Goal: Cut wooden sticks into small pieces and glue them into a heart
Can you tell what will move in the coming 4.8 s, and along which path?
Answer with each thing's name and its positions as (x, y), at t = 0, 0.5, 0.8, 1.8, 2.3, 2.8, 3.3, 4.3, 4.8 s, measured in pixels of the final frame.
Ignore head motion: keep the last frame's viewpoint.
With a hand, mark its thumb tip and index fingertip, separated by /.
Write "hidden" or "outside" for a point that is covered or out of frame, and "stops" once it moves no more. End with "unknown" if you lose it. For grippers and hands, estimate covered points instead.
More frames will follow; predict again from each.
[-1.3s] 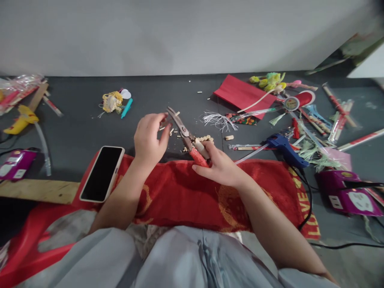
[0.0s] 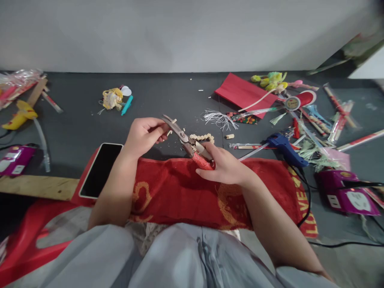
red-handled scissors: (188, 145) (193, 135) (192, 136) (194, 135) (187, 142) stops
thin wooden stick: (165, 125) (176, 106) (176, 107) (178, 110) (167, 120) (163, 124) (162, 124) (165, 121) (164, 121)
left hand: (172, 124)/(169, 132) (206, 158)/(201, 149) (207, 160)/(200, 152) (170, 118)/(167, 111) (164, 122)/(165, 130) (162, 128)/(161, 139) (163, 129)/(158, 141) (166, 125)/(170, 127) (167, 125)/(170, 131)
right hand: (197, 169)/(200, 156) (190, 163)/(191, 146) (188, 164)/(188, 146) (190, 159)/(199, 152) (192, 168)/(196, 154) (195, 171)/(196, 153) (192, 170)/(198, 156) (191, 170)/(197, 155) (192, 173)/(193, 155)

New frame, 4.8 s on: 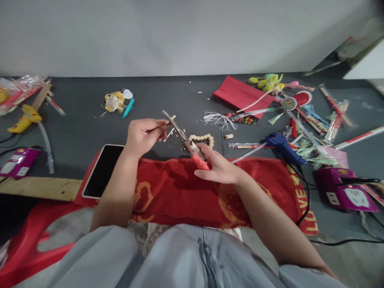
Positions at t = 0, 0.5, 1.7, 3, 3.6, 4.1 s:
red-handled scissors: (187, 143) (192, 141) (188, 139) (189, 134) (187, 139) (186, 142)
thin wooden stick: (165, 122) (164, 125) (165, 122) (173, 109) (168, 116) (165, 122)
left hand: (168, 125)/(171, 132) (165, 125)/(168, 133) (167, 120)/(170, 131) (203, 159)/(197, 146) (168, 123)/(170, 120) (167, 125)/(169, 131)
right hand: (192, 172)/(193, 155) (203, 171)/(198, 163) (193, 162)/(196, 159) (188, 162)/(189, 143) (188, 163)/(196, 151) (190, 168)/(197, 155)

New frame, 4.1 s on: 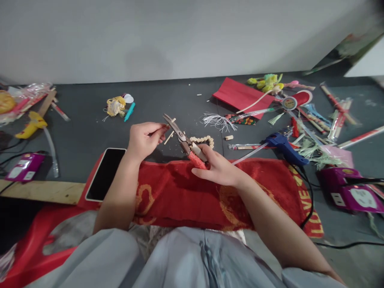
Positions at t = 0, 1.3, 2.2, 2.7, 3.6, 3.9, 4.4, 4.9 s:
red-handled scissors: (186, 144) (191, 136) (190, 138) (192, 136) (187, 146) (187, 146) (187, 146) (189, 142)
thin wooden stick: (165, 126) (176, 112) (175, 114) (176, 112) (165, 125) (166, 126) (164, 127) (169, 121)
left hand: (167, 128)/(169, 134) (181, 132)/(181, 125) (203, 165)/(199, 151) (177, 133)/(175, 116) (165, 127)/(169, 132) (169, 127)/(170, 133) (167, 129)/(169, 134) (188, 136)/(186, 132)
right hand: (190, 170)/(197, 157) (191, 164)/(197, 152) (189, 166)/(189, 145) (190, 165)/(197, 151) (194, 173)/(196, 155) stops

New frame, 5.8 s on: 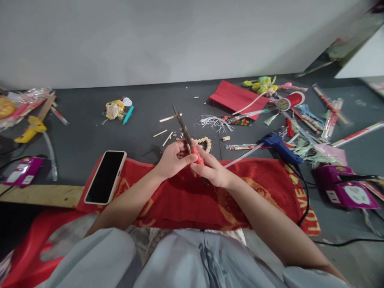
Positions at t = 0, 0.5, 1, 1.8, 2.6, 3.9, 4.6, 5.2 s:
thin wooden stick: (171, 118) (172, 116) (164, 125) (164, 126) (164, 126) (167, 123) (176, 116) (176, 116)
left hand: (199, 158)/(199, 146) (170, 131)/(162, 113) (158, 130)/(165, 135) (162, 130)/(166, 132) (165, 131)/(166, 127) (164, 128)/(167, 126) (198, 156)/(201, 150) (199, 156)/(200, 151)
right hand: (189, 166)/(190, 161) (191, 164)/(198, 152) (192, 170)/(194, 151) (193, 171)/(194, 153) (192, 172)/(194, 155) stops

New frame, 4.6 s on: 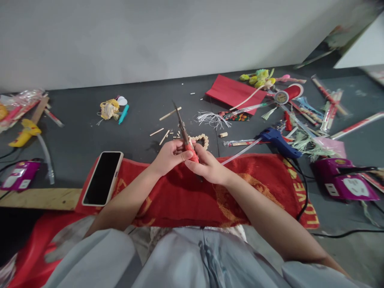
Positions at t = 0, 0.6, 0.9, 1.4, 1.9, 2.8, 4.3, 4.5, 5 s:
red-handled scissors: (185, 135) (185, 134) (185, 136) (179, 146) (179, 145) (190, 132) (184, 137) stops
thin wooden stick: (170, 114) (170, 113) (169, 112) (156, 126) (156, 127) (173, 107) (167, 115) stops
left hand: (194, 154)/(197, 148) (194, 154)/(197, 149) (166, 128)/(168, 118) (155, 130)/(157, 139) (157, 130)/(153, 144) (182, 139)/(183, 134) (196, 158)/(196, 148) stops
right hand: (184, 162)/(190, 156) (183, 162)/(190, 155) (184, 164)/(190, 153) (187, 170)/(191, 154) (189, 170)/(192, 154) (186, 159)/(189, 151) (183, 164)/(180, 144) stops

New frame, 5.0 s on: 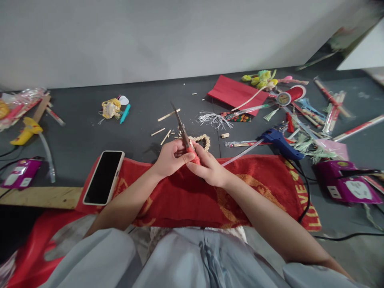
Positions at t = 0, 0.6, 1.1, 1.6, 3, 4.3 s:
red-handled scissors: (185, 138) (187, 135) (181, 144) (181, 145) (187, 136) (186, 136)
thin wooden stick: (169, 115) (170, 111) (160, 124) (158, 126) (173, 111) (172, 112)
left hand: (197, 158)/(197, 148) (172, 133)/(176, 127) (160, 127)/(161, 129) (158, 127)/(160, 134) (199, 156)/(197, 150) (198, 157)/(197, 150)
right hand: (185, 164)/(182, 144) (187, 164)/(191, 150) (188, 169)/(193, 155) (191, 170)/(195, 155) (183, 163)/(186, 152) (185, 163)/(187, 151)

